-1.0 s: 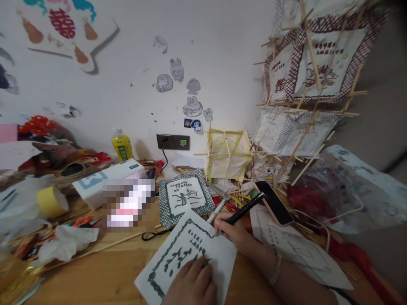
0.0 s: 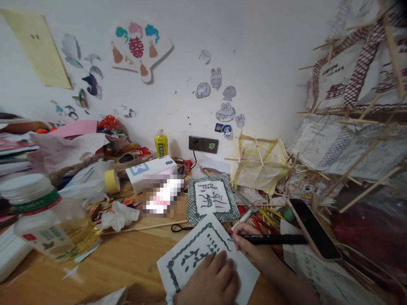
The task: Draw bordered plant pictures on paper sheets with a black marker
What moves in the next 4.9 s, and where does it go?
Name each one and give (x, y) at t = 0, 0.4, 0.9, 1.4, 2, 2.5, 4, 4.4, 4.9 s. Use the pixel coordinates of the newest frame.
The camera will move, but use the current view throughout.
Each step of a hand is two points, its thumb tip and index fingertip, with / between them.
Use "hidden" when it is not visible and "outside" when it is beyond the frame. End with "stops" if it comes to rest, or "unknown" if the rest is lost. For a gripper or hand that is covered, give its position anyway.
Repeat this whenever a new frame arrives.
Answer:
white paper sheet with leafy plant drawing and wavy border: (207, 267) (206, 266) (198, 269) (199, 270) (199, 268) (198, 269) (196, 263) stops
black marker: (270, 240) (271, 239) (267, 242) (265, 242) (262, 239) (262, 238) (261, 234) stops
left hand: (240, 302)/(235, 277) (235, 300)/(236, 277) (230, 301)/(235, 275) (231, 299)/(236, 273) (232, 299)/(236, 274) (233, 299)/(236, 273) (226, 292)/(231, 267) stops
right hand: (234, 236)/(235, 240) (240, 233)/(237, 236) (239, 239)/(237, 238) (239, 240)/(241, 250) (238, 239)/(242, 250) (240, 239)/(240, 248) (237, 232)/(244, 242) stops

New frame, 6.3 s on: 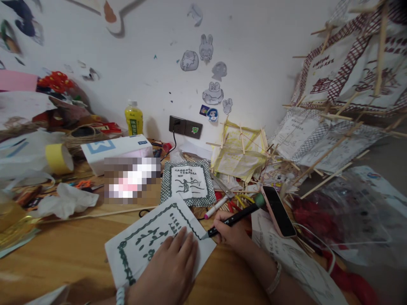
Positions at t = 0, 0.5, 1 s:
white paper sheet with leafy plant drawing and wavy border: (159, 251) (157, 256) (153, 261)
black marker: (232, 220) (241, 215) (239, 241)
left hand: (192, 267)/(198, 244) (190, 259)/(196, 242) (185, 246)/(187, 233)
right hand: (212, 223)/(216, 230) (222, 210)/(220, 219) (217, 220)/(215, 208)

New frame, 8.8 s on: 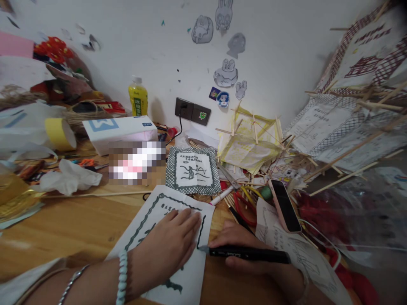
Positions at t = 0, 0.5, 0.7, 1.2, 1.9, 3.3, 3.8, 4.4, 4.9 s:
white paper sheet with leafy plant drawing and wavy border: (163, 249) (162, 248) (160, 241) (161, 241) (161, 241) (162, 241) (161, 242) (161, 241) (161, 236)
black marker: (246, 253) (251, 240) (249, 253) (242, 255) (243, 256) (244, 258) (244, 259) (243, 254) (249, 226)
left hand: (196, 238)/(202, 222) (193, 235)/(198, 222) (190, 231)/(191, 220) (191, 232)/(192, 219) (190, 233)/(191, 220) (191, 233)/(190, 221) (192, 234)/(190, 221) (190, 236)/(190, 224) (176, 199)/(177, 196)
right hand: (234, 269)/(209, 257) (234, 244)/(217, 233) (226, 255)/(212, 243) (218, 259)/(204, 244) (220, 262)/(204, 249) (224, 268)/(206, 256) (226, 273)/(205, 263) (229, 265)/(209, 259) (236, 217)/(222, 219)

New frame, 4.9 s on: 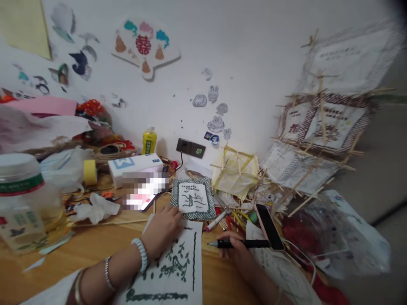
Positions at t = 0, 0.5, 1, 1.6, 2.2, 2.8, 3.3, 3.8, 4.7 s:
white paper sheet with leafy plant drawing and wavy border: (167, 261) (174, 256) (176, 253) (173, 248) (176, 267) (185, 270) (183, 272) (174, 273) (171, 276)
black marker: (240, 244) (239, 241) (239, 239) (234, 238) (231, 246) (231, 248) (246, 243) (224, 229) (222, 228)
left hand: (180, 225)/(181, 223) (180, 222)/(182, 223) (182, 223)/(182, 226) (183, 221)/(182, 228) (189, 224)/(188, 231) (182, 238)/(188, 236) (190, 295)/(205, 288) (189, 293)/(192, 289) (180, 290)/(197, 272)
right hand: (230, 237)/(219, 241) (228, 233)/(220, 237) (229, 231)/(220, 236) (225, 229)/(216, 235) (214, 234)/(212, 222) (217, 231)/(213, 222) (224, 229)/(221, 227) (204, 229)/(203, 230) (200, 231)/(201, 237)

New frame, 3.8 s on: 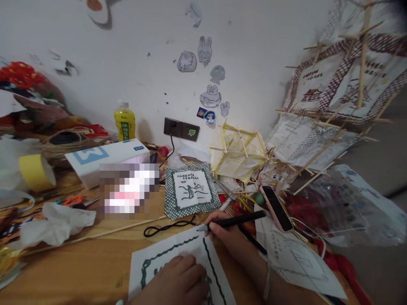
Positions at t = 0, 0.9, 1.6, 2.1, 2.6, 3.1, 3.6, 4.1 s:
left hand: (202, 298)/(204, 292) (191, 297)/(208, 272) (190, 294)/(210, 271) (191, 301)/(209, 273) (188, 296)/(208, 271) (190, 297)/(208, 271) (188, 298)/(208, 271) (190, 301)/(208, 272)
right hand: (210, 224)/(208, 225) (205, 226)/(207, 233) stops

